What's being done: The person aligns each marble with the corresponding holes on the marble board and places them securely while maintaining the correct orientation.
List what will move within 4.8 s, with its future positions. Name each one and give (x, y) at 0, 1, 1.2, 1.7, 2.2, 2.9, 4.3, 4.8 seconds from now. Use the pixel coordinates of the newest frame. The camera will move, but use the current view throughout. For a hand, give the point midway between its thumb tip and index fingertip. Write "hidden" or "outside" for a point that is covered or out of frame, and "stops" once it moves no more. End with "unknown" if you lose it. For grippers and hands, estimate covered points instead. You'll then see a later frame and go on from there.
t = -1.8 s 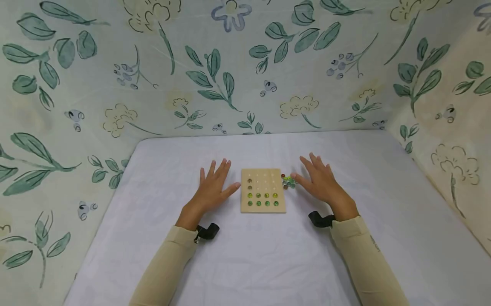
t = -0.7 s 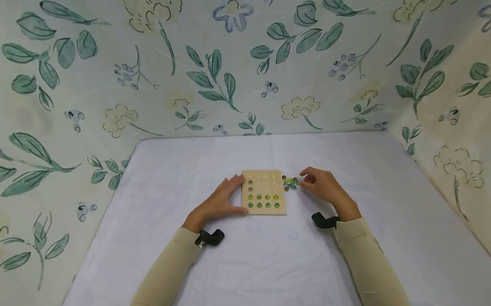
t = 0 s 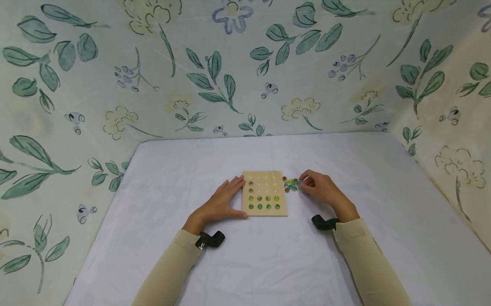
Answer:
green glass marble: (296, 181) (296, 181) (296, 181) (296, 181) (295, 181) (280, 182) (259, 191) (259, 191)
right hand: (305, 184) (304, 186) (304, 187) (304, 186) (301, 184) (285, 183) (263, 191) (263, 191)

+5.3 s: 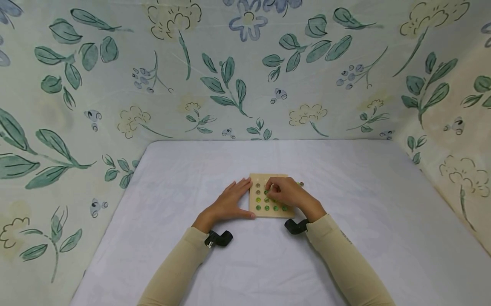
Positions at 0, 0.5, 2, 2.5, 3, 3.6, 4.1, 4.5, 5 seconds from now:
right hand: (271, 193) (273, 191) (302, 187) (308, 192) (307, 193) stops

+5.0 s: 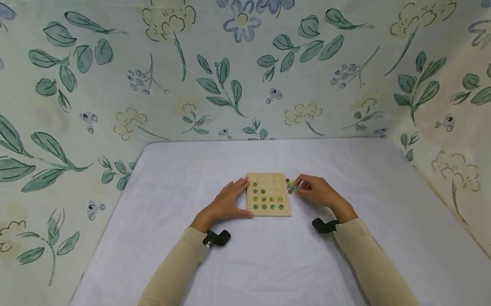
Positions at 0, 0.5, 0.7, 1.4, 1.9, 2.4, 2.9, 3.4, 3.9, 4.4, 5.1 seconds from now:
green glass marble: (295, 188) (285, 187) (281, 188) (272, 192) stops
right hand: (300, 190) (289, 189) (285, 189) (277, 192) (276, 192) (277, 192) (283, 188) (291, 187) (298, 186) (299, 189) (301, 188)

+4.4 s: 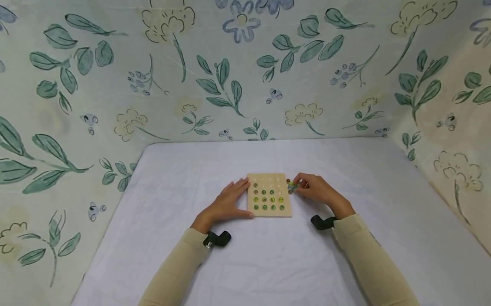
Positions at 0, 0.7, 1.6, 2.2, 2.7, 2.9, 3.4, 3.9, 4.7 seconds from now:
green glass marble: (295, 186) (296, 186) (295, 185) (286, 184) (279, 191) stops
right hand: (299, 190) (302, 189) (302, 188) (292, 188) (285, 193) (283, 194) (282, 194) (282, 194) (286, 188)

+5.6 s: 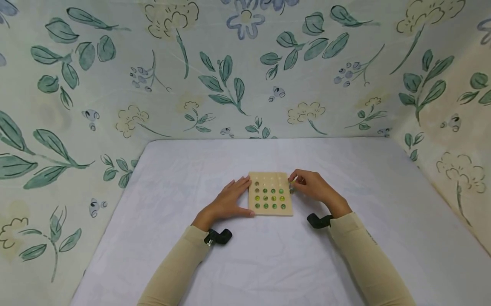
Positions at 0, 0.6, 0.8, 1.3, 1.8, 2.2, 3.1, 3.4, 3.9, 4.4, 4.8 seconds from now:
dark reddish-brown marble: (289, 180) (289, 180) (289, 180) (289, 180) (289, 180) (289, 180) (289, 181) (283, 178) (275, 175) (266, 174) (262, 174)
right hand: (295, 184) (295, 186) (295, 187) (295, 189) (294, 188) (294, 188) (292, 185) (288, 181) (279, 176) (270, 175) (266, 175)

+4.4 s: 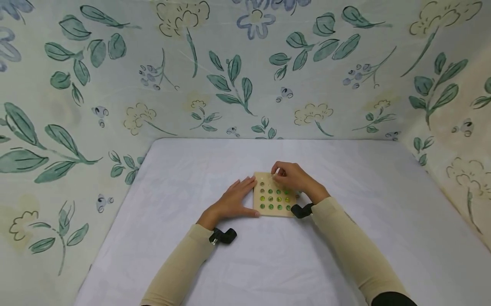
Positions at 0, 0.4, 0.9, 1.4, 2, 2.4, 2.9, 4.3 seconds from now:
dark reddish-brown marble: (272, 175) (268, 175) (263, 175) stops
right hand: (277, 176) (272, 176) (267, 176) (266, 177) (265, 177) (265, 177) (266, 177) (279, 177)

